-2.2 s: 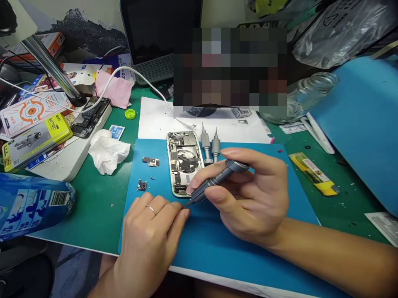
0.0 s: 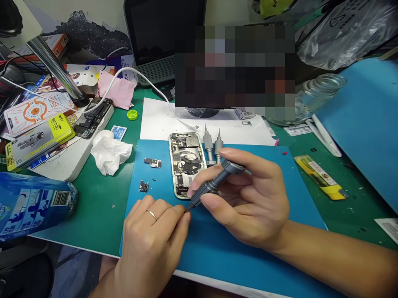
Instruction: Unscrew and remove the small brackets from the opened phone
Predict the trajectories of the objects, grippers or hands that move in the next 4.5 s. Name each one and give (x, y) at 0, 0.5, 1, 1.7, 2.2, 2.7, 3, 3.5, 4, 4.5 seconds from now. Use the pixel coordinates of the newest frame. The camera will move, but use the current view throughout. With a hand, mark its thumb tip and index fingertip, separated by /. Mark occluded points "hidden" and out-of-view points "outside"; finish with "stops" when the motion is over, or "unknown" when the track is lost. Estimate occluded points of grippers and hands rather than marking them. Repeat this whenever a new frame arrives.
gray precision screwdriver: (214, 184) (217, 174) (228, 182) (216, 174) (212, 174) (216, 179) (212, 180) (211, 182) (208, 181) (207, 184)
left hand: (182, 210)/(186, 218) (186, 212)/(184, 200) (185, 212)/(183, 203) (190, 214)/(187, 192) (193, 216)/(187, 191) (189, 213)/(185, 191) (188, 212)/(184, 196) (190, 213)/(186, 192) stops
right hand: (199, 199)/(226, 154) (202, 184)/(231, 143) (208, 189)/(245, 153) (203, 179)/(230, 157) (199, 182)/(221, 155) (205, 186)/(210, 164) (204, 188)/(207, 170) (210, 186)/(205, 168) (205, 185)/(204, 176) (208, 188)/(199, 183)

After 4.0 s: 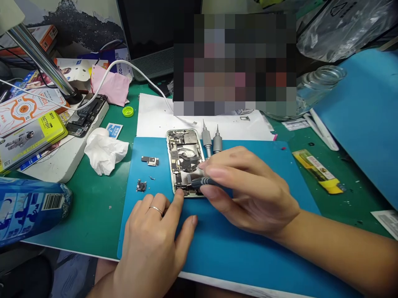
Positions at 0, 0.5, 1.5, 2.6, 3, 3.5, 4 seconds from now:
gray precision screwdriver: (208, 180) (207, 184) (208, 183) (211, 182) (211, 177) (209, 179) (214, 175)
right hand: (204, 185)/(204, 176) (207, 187)/(199, 184) (208, 189)/(198, 181) (199, 188)/(219, 167) (199, 185)/(223, 160) (198, 186)/(217, 163) (201, 184)/(233, 159)

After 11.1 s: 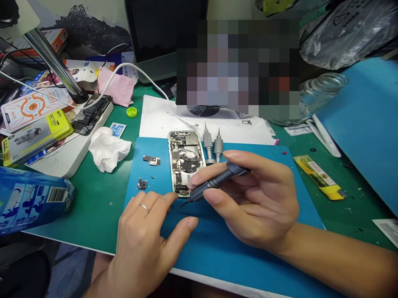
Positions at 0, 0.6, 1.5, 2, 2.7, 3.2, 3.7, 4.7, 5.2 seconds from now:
gray precision screwdriver: (215, 182) (204, 160) (195, 168) (194, 169) (187, 177) (184, 176) (183, 179) (186, 176) (190, 171)
left hand: (189, 213)/(180, 197) (193, 222)/(184, 194) (197, 220)/(181, 189) (196, 218)/(182, 190) (194, 217)/(180, 201) (192, 215)/(181, 191) (191, 214)/(179, 194) (196, 217)/(182, 191) (196, 217)/(181, 190)
right hand: (205, 191)/(234, 157) (190, 171)/(225, 145) (185, 175)/(193, 153) (184, 178)/(195, 155) (183, 187)/(184, 172) (188, 182)/(179, 167) (188, 182)/(178, 172) (189, 181)/(189, 175) (183, 181)/(194, 172)

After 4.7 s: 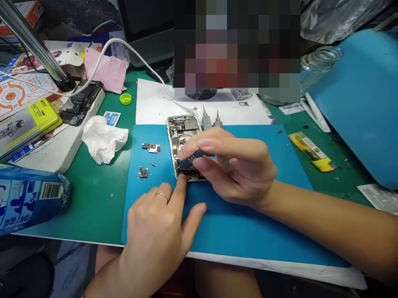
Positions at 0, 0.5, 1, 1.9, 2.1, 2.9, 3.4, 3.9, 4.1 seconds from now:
gray precision screwdriver: (192, 157) (196, 151) (194, 160) (327, 116) (257, 131) (237, 132) (231, 129) stops
left hand: (201, 200)/(184, 177) (202, 200)/(183, 176) (201, 198)/(183, 180) (199, 193)/(183, 172) (198, 193)/(181, 171) (199, 193)/(186, 170) (203, 194)/(188, 170) (203, 200)/(189, 174) (203, 201)/(188, 176)
right hand: (194, 162)/(205, 146) (189, 164)/(212, 142) (193, 164)/(196, 151) (278, 131)/(307, 98) (259, 135)/(240, 131) (235, 139)/(219, 135) (222, 151)/(216, 141) (218, 150)/(207, 141) (218, 151)/(209, 149)

